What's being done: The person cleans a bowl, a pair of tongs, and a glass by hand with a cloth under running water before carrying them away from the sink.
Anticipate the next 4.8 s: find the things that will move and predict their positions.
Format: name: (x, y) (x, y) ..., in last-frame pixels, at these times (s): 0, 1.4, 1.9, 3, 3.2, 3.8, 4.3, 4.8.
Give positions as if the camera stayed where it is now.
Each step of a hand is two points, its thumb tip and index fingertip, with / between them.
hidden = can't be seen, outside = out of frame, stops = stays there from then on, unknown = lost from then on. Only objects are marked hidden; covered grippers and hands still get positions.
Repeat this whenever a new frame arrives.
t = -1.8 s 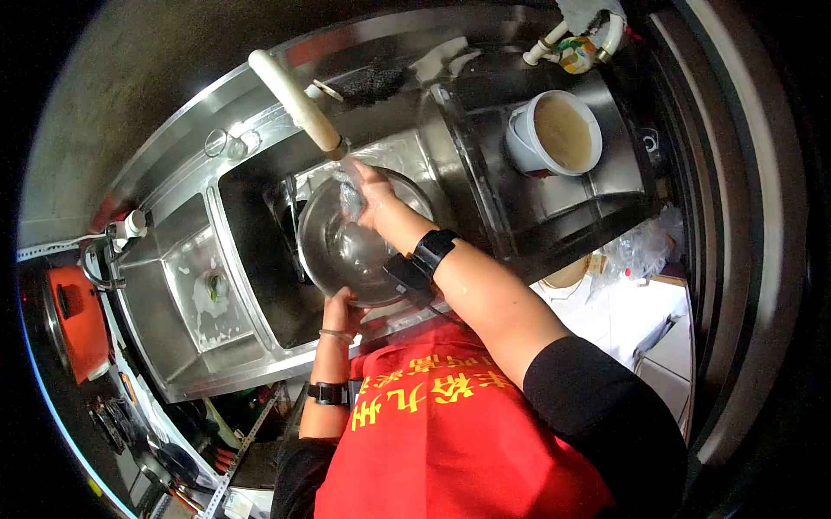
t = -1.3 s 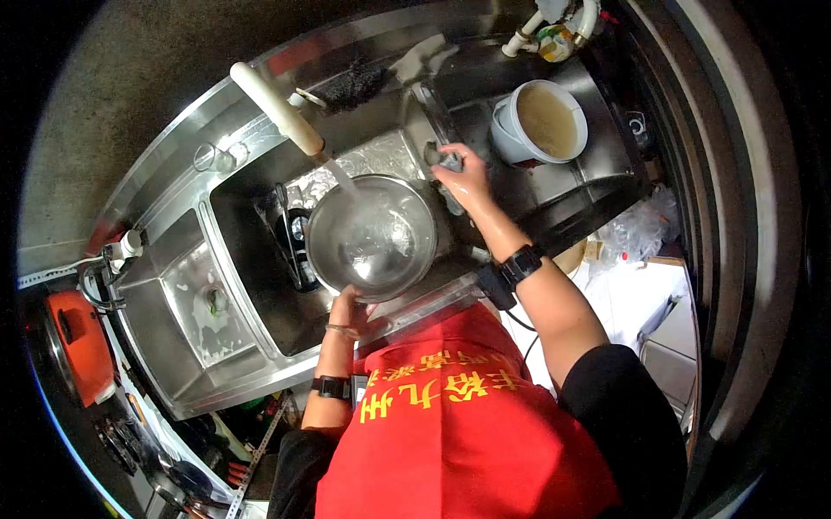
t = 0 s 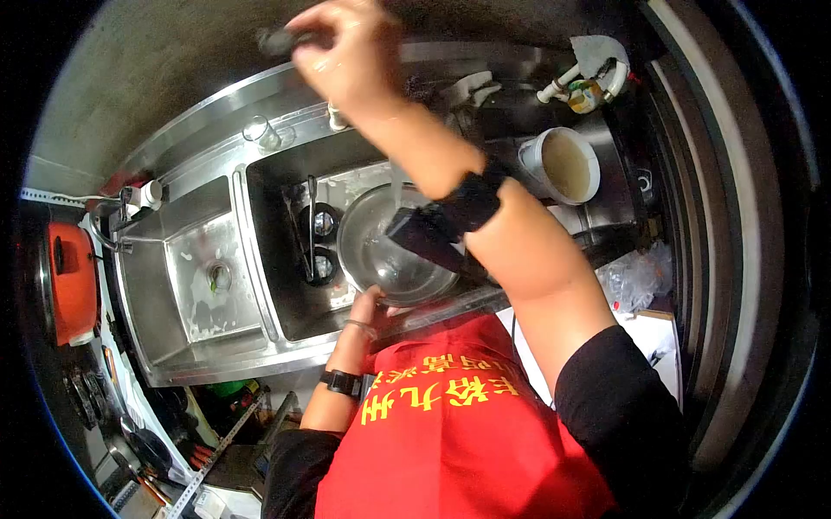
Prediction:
large stainless steel bowl: (390, 253) (428, 233) (416, 227) (431, 211) (432, 197) (454, 168) (494, 150) (549, 240)
silver mesh dishcloth: (288, 40) (362, 76) (361, 77) stops
metal tongs: (305, 227) (305, 227) (305, 227) (306, 214) (291, 205) (404, 223) (412, 203) (402, 224)
left hand: (381, 288)/(384, 289) (343, 56)/(325, 74) (341, 52)/(332, 70) (315, 240)/(295, 242) (312, 246)/(296, 241) (400, 201)/(405, 218) (401, 202)/(416, 203) (394, 246)/(395, 250)
right hand: (297, 60)/(293, 46) (473, 260)/(475, 251) (467, 256)/(469, 246) (476, 252)/(480, 245) (477, 237)/(480, 230) (505, 205)/(512, 213) (539, 201)/(542, 220) (581, 287)/(589, 273)

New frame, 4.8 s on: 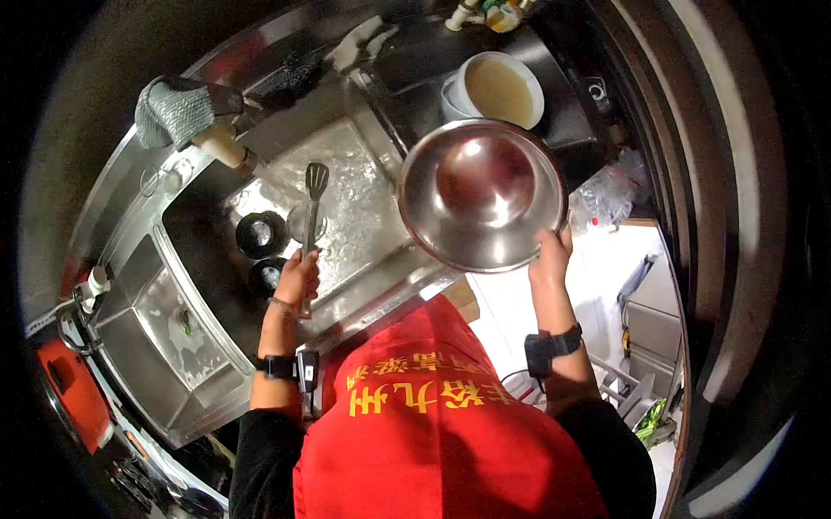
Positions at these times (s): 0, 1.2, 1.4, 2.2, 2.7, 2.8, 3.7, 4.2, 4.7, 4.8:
large stainless steel bowl: (483, 196) (465, 224) (464, 225) (441, 238) (441, 238) (441, 238) (441, 238) (398, 266) (257, 435) (263, 478)
metal tongs: (312, 227) (300, 225) (297, 230) (304, 217) (308, 205) (305, 216) (299, 292) (367, 299) (287, 451) (286, 482)
left hand: (313, 252)/(317, 255) (280, 270)/(272, 249) (284, 273)/(274, 251) (304, 214)/(330, 223) (328, 240)/(320, 234) (317, 252)/(318, 246) (287, 334)/(325, 305) (381, 293)/(354, 277) (298, 447)/(298, 440) (315, 489)/(315, 483)
right hand: (539, 237)/(546, 217) (513, 251)/(519, 237) (524, 238)/(533, 228) (368, 212)/(357, 194) (273, 77)/(263, 93) (265, 79)/(257, 96) (522, 165)/(516, 139) (488, 231)/(480, 202) (280, 305)/(279, 300) (262, 350)/(264, 348)

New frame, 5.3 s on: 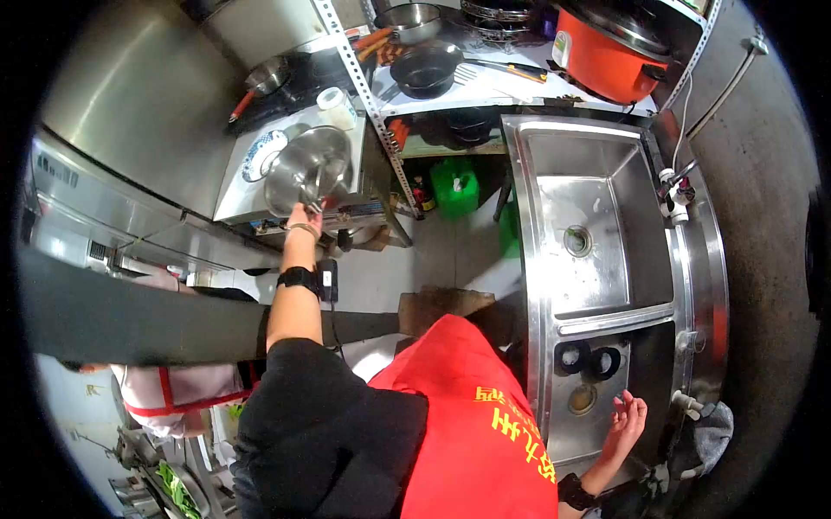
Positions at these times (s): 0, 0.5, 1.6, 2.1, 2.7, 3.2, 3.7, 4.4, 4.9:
large stainless steel bowl: (309, 173) (289, 148) (289, 148) hidden hidden hidden hidden hidden hidden
metal tongs: (316, 186) (295, 168) hidden hidden hidden hidden hidden hidden hidden
small black bowl: (604, 362) (604, 362) (604, 361) (605, 407) (616, 461) (610, 459) (604, 447) (604, 407) (614, 398)
small black bowl: hidden hidden hidden hidden hidden hidden (617, 482) (614, 456) (618, 457)
left hand: (300, 200)/(307, 203) (329, 201)/(336, 192) (604, 359)/(607, 339) (608, 402)/(611, 396) (601, 474)/(625, 465) (604, 457)/(608, 456) (617, 438)/(614, 444) (620, 397)/(611, 398) (625, 390)/(619, 391)
right hand: (636, 402)/(634, 398) (600, 406)/(597, 402) (683, 445)/(689, 444) (674, 452)/(677, 450) (616, 471)/(624, 466) (619, 469)/(619, 467) (619, 477)/(619, 490) (616, 467)/(616, 452) (617, 462)/(616, 452)

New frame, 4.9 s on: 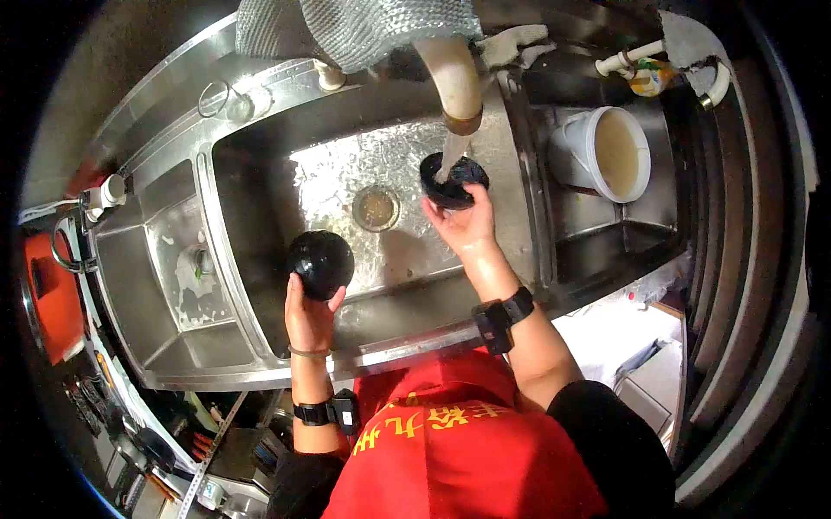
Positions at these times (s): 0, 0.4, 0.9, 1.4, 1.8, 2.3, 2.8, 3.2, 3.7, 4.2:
small black bowl: (321, 263) (331, 266) (361, 241) (423, 188) (415, 205) (435, 214) (465, 215) (508, 212) (511, 227) (502, 244)
small black bowl: (453, 180) (443, 186) (429, 192) (451, 192) (441, 216) (436, 223) (457, 218) (507, 216) (510, 232) (501, 249)
small black bowl: (311, 252) (311, 252) (311, 252) (311, 252) (311, 252) (311, 252) (316, 249) (403, 203) (441, 179) (430, 202)
left hand: (292, 274)/(308, 258) (306, 278)/(320, 257) (356, 243)/(367, 233) (396, 193)/(411, 191) (431, 243)/(425, 238) (392, 262)/(405, 250) (313, 255)/(310, 260) (393, 215)/(395, 210) (423, 198)/(410, 170) (416, 213)/(412, 193)
right hand: (460, 188)/(443, 183) (450, 182)/(443, 177) (409, 219)/(484, 162) (434, 234)/(496, 163) (483, 225)/(482, 211) (456, 223)/(455, 197) (470, 235)/(458, 211) (515, 233)/(539, 198) (524, 246)/(544, 203) (514, 256)/(536, 217)

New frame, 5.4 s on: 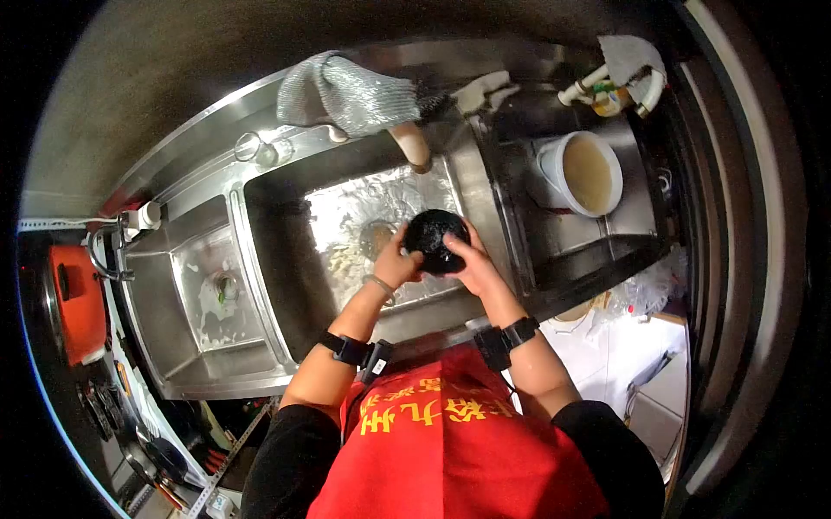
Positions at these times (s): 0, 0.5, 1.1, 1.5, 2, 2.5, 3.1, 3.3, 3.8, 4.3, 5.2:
small black bowl: (436, 241) (445, 220) (490, 205) (504, 237) (520, 244) (517, 252) (520, 261) (517, 265) (526, 260) (531, 262) (414, 92)
clear drinking glass: (256, 149) (256, 149) (367, 217) (431, 231) (424, 218) (424, 213) (416, 208) (432, 214) (417, 219) (439, 218) (429, 220)
left hand: (430, 253)/(413, 227) (278, 160)/(236, 167) (385, 225)/(380, 215) (412, 209)/(442, 213) (441, 229)/(409, 210) (437, 225)/(407, 201) (403, 201)/(431, 195) (413, 197)/(431, 202) (441, 229)/(408, 210) (455, 229)/(430, 209) (452, 230)/(419, 208)
right hand: (455, 251)/(461, 224) (468, 229)/(469, 192) (503, 219)/(492, 206) (514, 254)/(535, 221) (521, 264)/(543, 235) (518, 270)/(538, 240) (520, 281)/(542, 256) (521, 284)/(541, 259) (527, 279)/(550, 255) (530, 280)/(546, 256) (433, 98)/(411, 102)

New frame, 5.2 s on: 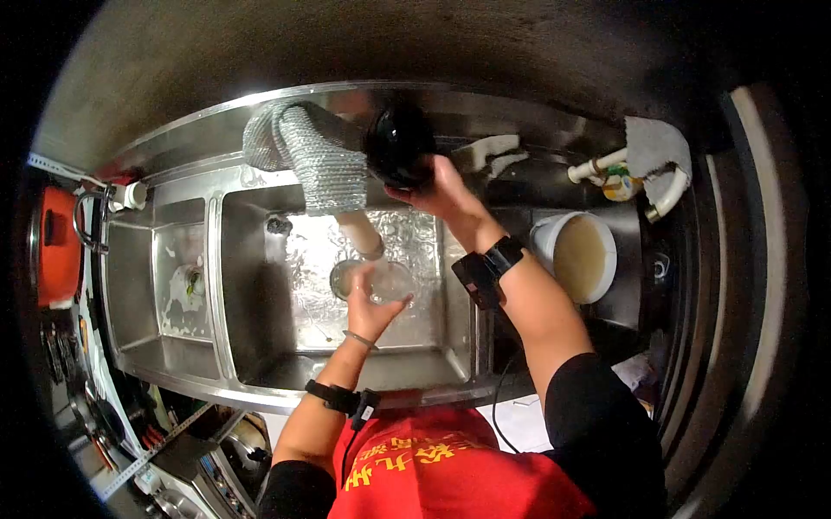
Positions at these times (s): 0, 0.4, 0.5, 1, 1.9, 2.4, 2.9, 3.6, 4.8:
large stainless steel bowl: (175, 507) (175, 507) (175, 507) (175, 507) (175, 507) (175, 507) (176, 515) (219, 505) outside
metal tongs: hidden hidden hidden hidden hidden outside (177, 514) outside outside
small black bowl: (400, 143) (381, 118) (372, 100) (439, 287) (320, 385) (297, 357) (234, 388) (231, 427) (366, 509)
clear drinking glass: (388, 284) (382, 296) (378, 301) (327, 341) (301, 374) (292, 348) (225, 377) (220, 422) (359, 511)
left hand: (411, 299)/(381, 268) (405, 306)/(372, 280) (393, 305)/(371, 285) (301, 332)/(335, 329) (256, 418)/(235, 390) (166, 471)/(167, 465) outside/(193, 515) outside/(258, 517) (494, 513)/(489, 510)
right hand: (421, 152)/(397, 152) (393, 128)/(370, 130) (373, 144)/(366, 137) (449, 301)/(450, 272) (334, 394)/(320, 354) (303, 371)/(300, 334) (242, 402)/(244, 390) (240, 436)/(224, 415) (366, 512)/(350, 507)

